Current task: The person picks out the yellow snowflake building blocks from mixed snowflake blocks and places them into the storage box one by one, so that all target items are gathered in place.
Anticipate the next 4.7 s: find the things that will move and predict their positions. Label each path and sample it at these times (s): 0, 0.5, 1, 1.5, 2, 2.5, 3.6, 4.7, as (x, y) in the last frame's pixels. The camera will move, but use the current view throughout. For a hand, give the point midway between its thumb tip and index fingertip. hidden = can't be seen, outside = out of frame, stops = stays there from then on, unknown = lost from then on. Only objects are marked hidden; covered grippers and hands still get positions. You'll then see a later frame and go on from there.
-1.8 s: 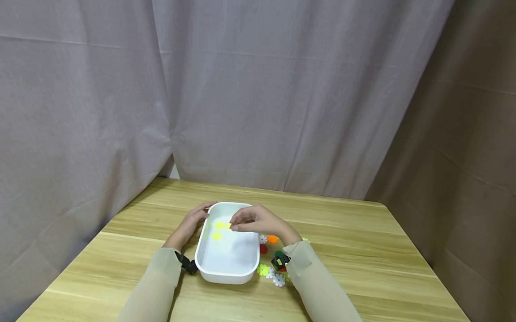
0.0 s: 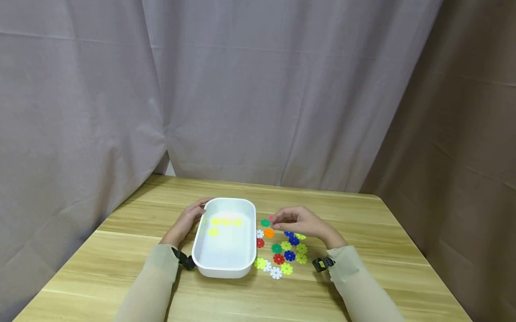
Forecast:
yellow snowflake block: (286, 246) (286, 246) (286, 246) (286, 245) (286, 245) (287, 243) (286, 241) (273, 229)
right hand: (282, 224) (293, 237) (293, 244) (294, 245) (294, 244) (294, 244) (294, 241) (280, 227)

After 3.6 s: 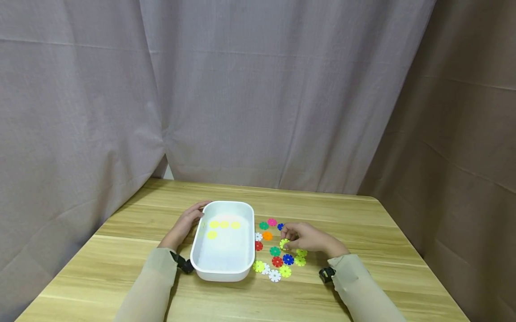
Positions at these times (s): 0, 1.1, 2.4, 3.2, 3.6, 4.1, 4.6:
yellow snowflake block: (285, 243) (271, 231) (251, 226) (228, 228) (222, 229) stops
right hand: (292, 243) (279, 230) (257, 224) (236, 225) (231, 226) stops

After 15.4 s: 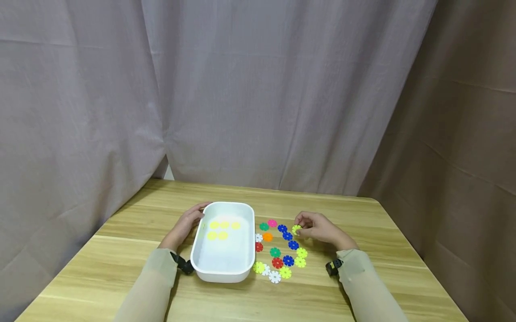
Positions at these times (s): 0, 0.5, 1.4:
yellow snowflake block: (297, 230) (288, 223) (273, 218)
right hand: (304, 228) (296, 223) (280, 218)

